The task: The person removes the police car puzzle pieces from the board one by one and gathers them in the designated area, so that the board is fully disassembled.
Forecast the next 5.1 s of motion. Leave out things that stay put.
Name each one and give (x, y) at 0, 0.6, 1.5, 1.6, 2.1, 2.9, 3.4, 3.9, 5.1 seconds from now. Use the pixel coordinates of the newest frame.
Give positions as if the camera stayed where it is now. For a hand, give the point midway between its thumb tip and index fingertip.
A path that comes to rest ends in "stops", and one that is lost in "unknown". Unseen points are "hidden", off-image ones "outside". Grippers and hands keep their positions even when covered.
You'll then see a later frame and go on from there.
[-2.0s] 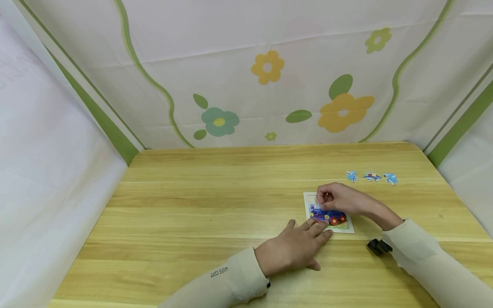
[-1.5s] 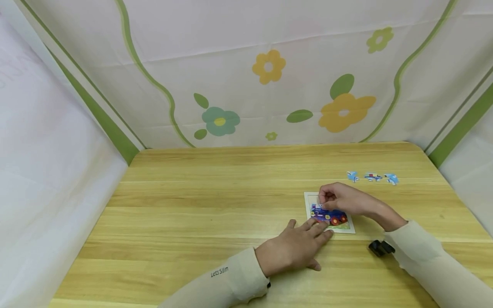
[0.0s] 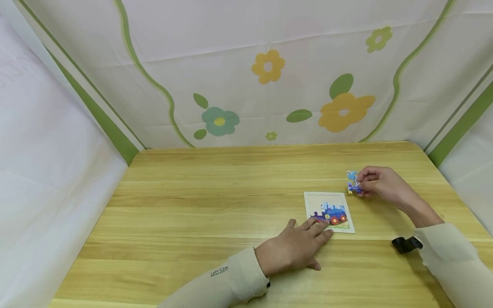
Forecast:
right hand: (360, 184) (361, 184) (362, 186) (362, 186) (363, 188) (363, 189) (361, 187) (344, 193) (331, 207)

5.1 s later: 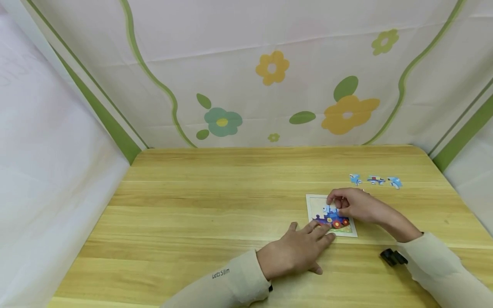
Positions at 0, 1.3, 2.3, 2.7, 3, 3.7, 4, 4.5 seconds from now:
blue and white puzzle piece with yellow badge: (330, 213) (330, 212) (329, 213) (329, 212) (330, 211) (340, 206) (350, 201) (367, 196)
right hand: (333, 211) (333, 211) (330, 208) (331, 208) (332, 206) (344, 199) (353, 195) (370, 190)

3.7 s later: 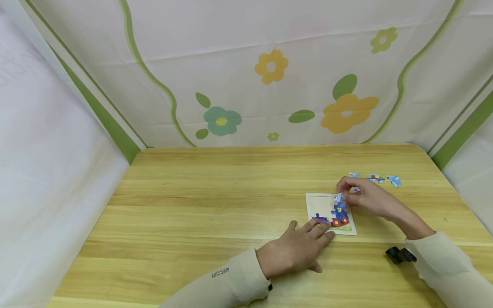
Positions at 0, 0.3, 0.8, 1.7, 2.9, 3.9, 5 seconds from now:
blue and white puzzle piece with yellow badge: (340, 204) (349, 199) (366, 195) (380, 192) (382, 193) (382, 194) hidden
right hand: (343, 197) (352, 193) (369, 189) (384, 186) (385, 187) (389, 191) (361, 194)

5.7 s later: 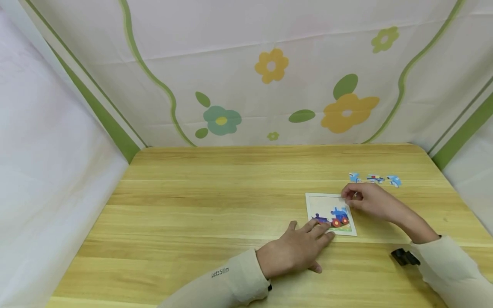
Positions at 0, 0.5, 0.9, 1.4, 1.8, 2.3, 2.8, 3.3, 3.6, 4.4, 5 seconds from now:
right hand: (346, 202) (343, 207) (342, 213) (341, 213) (340, 213) (341, 213) (342, 210) (342, 210) (342, 209) (344, 212) (344, 208)

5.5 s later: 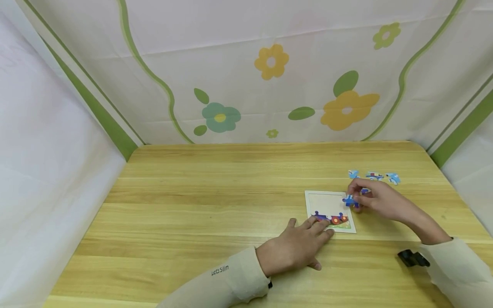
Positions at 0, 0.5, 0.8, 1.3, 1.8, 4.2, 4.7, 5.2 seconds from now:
blue car hood puzzle piece: (350, 201) (365, 196) (378, 192) (391, 191) (399, 191) hidden hidden hidden
right hand: (354, 199) (371, 193) (383, 190) (401, 189) (410, 187) unknown

